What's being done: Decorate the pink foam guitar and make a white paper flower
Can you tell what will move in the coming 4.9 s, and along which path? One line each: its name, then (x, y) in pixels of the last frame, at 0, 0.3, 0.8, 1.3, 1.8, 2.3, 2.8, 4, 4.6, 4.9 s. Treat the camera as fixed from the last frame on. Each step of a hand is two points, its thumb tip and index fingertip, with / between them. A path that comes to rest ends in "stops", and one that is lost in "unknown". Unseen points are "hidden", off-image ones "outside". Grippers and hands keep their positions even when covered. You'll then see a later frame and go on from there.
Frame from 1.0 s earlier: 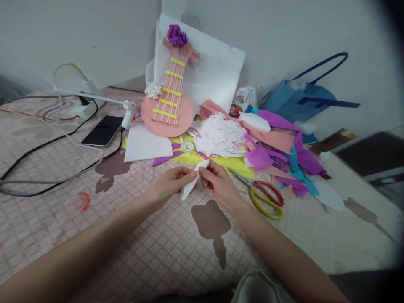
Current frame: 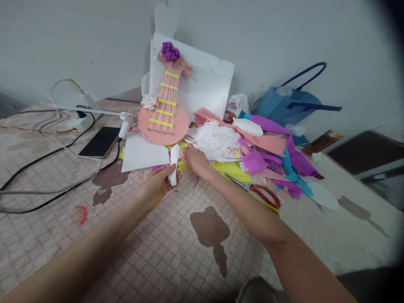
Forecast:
white paper flower: (174, 164) (174, 164) (180, 169) (184, 173) (183, 170) (184, 176) (194, 194) stops
thin wooden skewer: hidden hidden (225, 190) (225, 190) (223, 188) (198, 172) (195, 169) stops
left hand: (178, 166)/(177, 169) (178, 167)/(177, 170) (183, 170)/(183, 173) (186, 175)/(186, 177) (182, 173)/(184, 174) (184, 177)/(185, 179) (199, 194)/(194, 198) (195, 188)/(198, 187) (194, 192)/(195, 191) (195, 192)/(195, 192)
right hand: (183, 156)/(183, 156) (184, 148)/(180, 147) (251, 188)/(256, 185) (261, 194)/(268, 190) (231, 191)/(232, 194) (200, 174)/(201, 176) (194, 184)/(198, 188) (198, 195)/(202, 171) (201, 198)/(197, 179) (201, 197)/(196, 179)

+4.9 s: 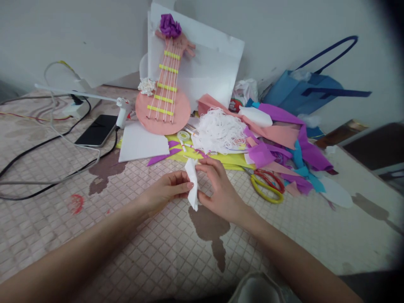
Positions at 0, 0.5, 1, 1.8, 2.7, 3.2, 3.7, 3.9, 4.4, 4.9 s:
white paper flower: (192, 183) (192, 186) (196, 179) (194, 185) (195, 190) (194, 194) (192, 193) (191, 192) stops
left hand: (194, 184)/(194, 184) (195, 185)/(195, 186) (198, 194)/(192, 191) (190, 192)/(190, 193) (190, 192)/(194, 185) (189, 193)/(189, 192) (188, 194)/(188, 194) (187, 193)/(186, 198) (186, 193)/(186, 197) (184, 189)/(183, 195)
right hand: (200, 190)/(195, 171) (200, 188)/(192, 180) (199, 188)/(200, 190) (198, 189)/(201, 191) (198, 190)/(199, 192) stops

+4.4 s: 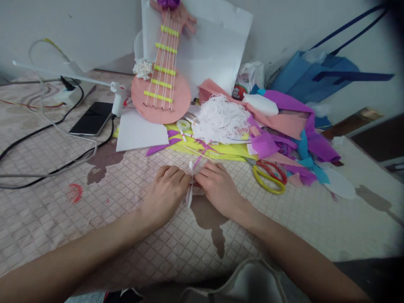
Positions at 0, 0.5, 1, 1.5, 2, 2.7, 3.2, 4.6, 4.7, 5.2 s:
white paper flower: (191, 183) (190, 181) (192, 181) (189, 184) (191, 183) (192, 180) (191, 179) (190, 172) stops
left hand: (186, 183)/(186, 188) (184, 179)/(182, 185) (186, 184)/(183, 184) (185, 185)/(182, 187) (188, 182)/(183, 186) (188, 180)/(187, 182) (189, 176)/(185, 180) (184, 173)/(189, 171) stops
right hand: (197, 179)/(199, 186) (194, 177)/(198, 183) (192, 181)/(193, 182) (190, 184)/(191, 185) (191, 182)/(199, 189) (194, 179)/(194, 181) (195, 175)/(195, 182) (195, 176)/(193, 172) (194, 173)/(194, 175) (195, 172)/(193, 177)

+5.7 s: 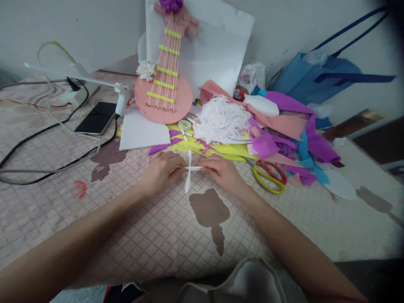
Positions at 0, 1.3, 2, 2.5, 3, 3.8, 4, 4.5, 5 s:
right hand: (201, 169)/(195, 170) (196, 171)/(195, 177) (200, 171)/(198, 176) (195, 174)/(195, 174) (195, 173)/(197, 176) (193, 172)/(198, 172) (194, 172)/(198, 177) (195, 174)/(201, 179) (197, 173)/(194, 173)

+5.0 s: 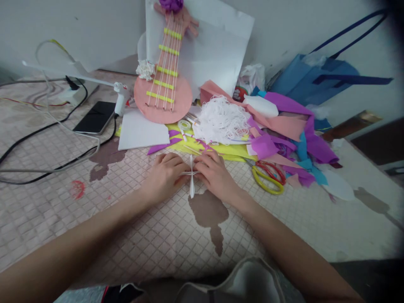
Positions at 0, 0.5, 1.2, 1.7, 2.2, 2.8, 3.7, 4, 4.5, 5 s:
left hand: (188, 176)/(189, 175) (188, 174)/(187, 178) (178, 169)/(179, 171) (181, 171)/(182, 172) (187, 177)/(186, 176) (190, 177)/(189, 166) (177, 157)/(172, 170) (183, 165)/(182, 163) (187, 179)/(187, 172) (191, 177)/(190, 176)
right hand: (196, 174)/(193, 174) (195, 173)/(196, 180) (207, 162)/(199, 157) (210, 146)/(208, 149) (230, 140)/(227, 140) (218, 150)/(221, 156) (202, 160)/(205, 160) (210, 158)/(212, 165) (206, 168)/(203, 158) (196, 175)/(194, 176)

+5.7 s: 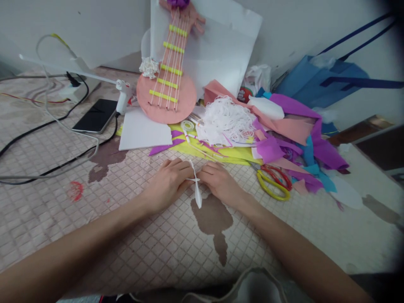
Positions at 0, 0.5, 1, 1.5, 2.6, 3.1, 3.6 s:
left hand: (193, 181)/(190, 184) (192, 179)/(192, 178) (195, 184)/(194, 183) (188, 176)/(188, 176) (189, 179)/(191, 179) (190, 181)/(188, 183) (189, 179)/(188, 179)
right hand: (198, 180)/(199, 185) (207, 176)/(198, 167) (206, 172)/(201, 163) (215, 164)/(212, 165) (198, 183)/(198, 180) (196, 180)/(199, 185) (199, 176)/(195, 177)

